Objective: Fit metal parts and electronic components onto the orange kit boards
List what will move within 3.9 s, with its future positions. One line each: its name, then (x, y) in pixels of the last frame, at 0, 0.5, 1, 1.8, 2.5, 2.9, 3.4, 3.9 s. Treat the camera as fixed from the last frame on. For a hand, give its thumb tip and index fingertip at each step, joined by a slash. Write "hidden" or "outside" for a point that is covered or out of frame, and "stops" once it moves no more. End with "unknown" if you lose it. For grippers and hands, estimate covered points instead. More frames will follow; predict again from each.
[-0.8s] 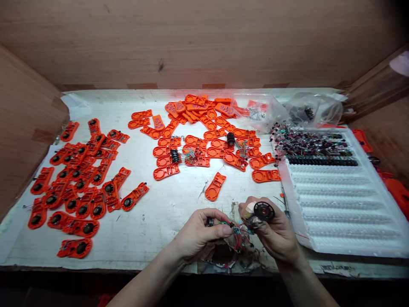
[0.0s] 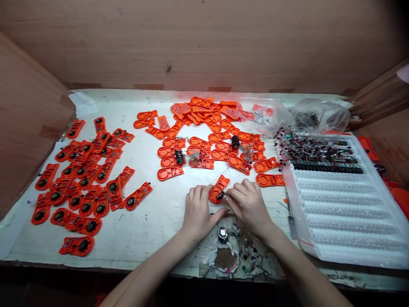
orange plastic kit board: (219, 189) (219, 194) (219, 200) (219, 198) (221, 199) (224, 200) (227, 192) (224, 190)
small round black speaker: (220, 195) (217, 201) (215, 207) hidden hidden hidden hidden hidden
small green circuit board with wires: hidden hidden hidden hidden (236, 209) (237, 203) (235, 198) (231, 191)
left hand: (222, 209)/(215, 191) (214, 196)/(218, 194) (215, 212)/(218, 203) (216, 201)/(218, 199) (216, 209)/(218, 205) (221, 210)/(225, 199) (228, 198)/(232, 196) (225, 191)/(225, 189)
right hand: (229, 197)/(227, 198) (221, 196)/(220, 202) (221, 205)/(221, 211) (222, 204)/(222, 208) (233, 213)/(233, 205) (238, 204)/(238, 205) (236, 197)/(236, 203) (236, 192)/(235, 198)

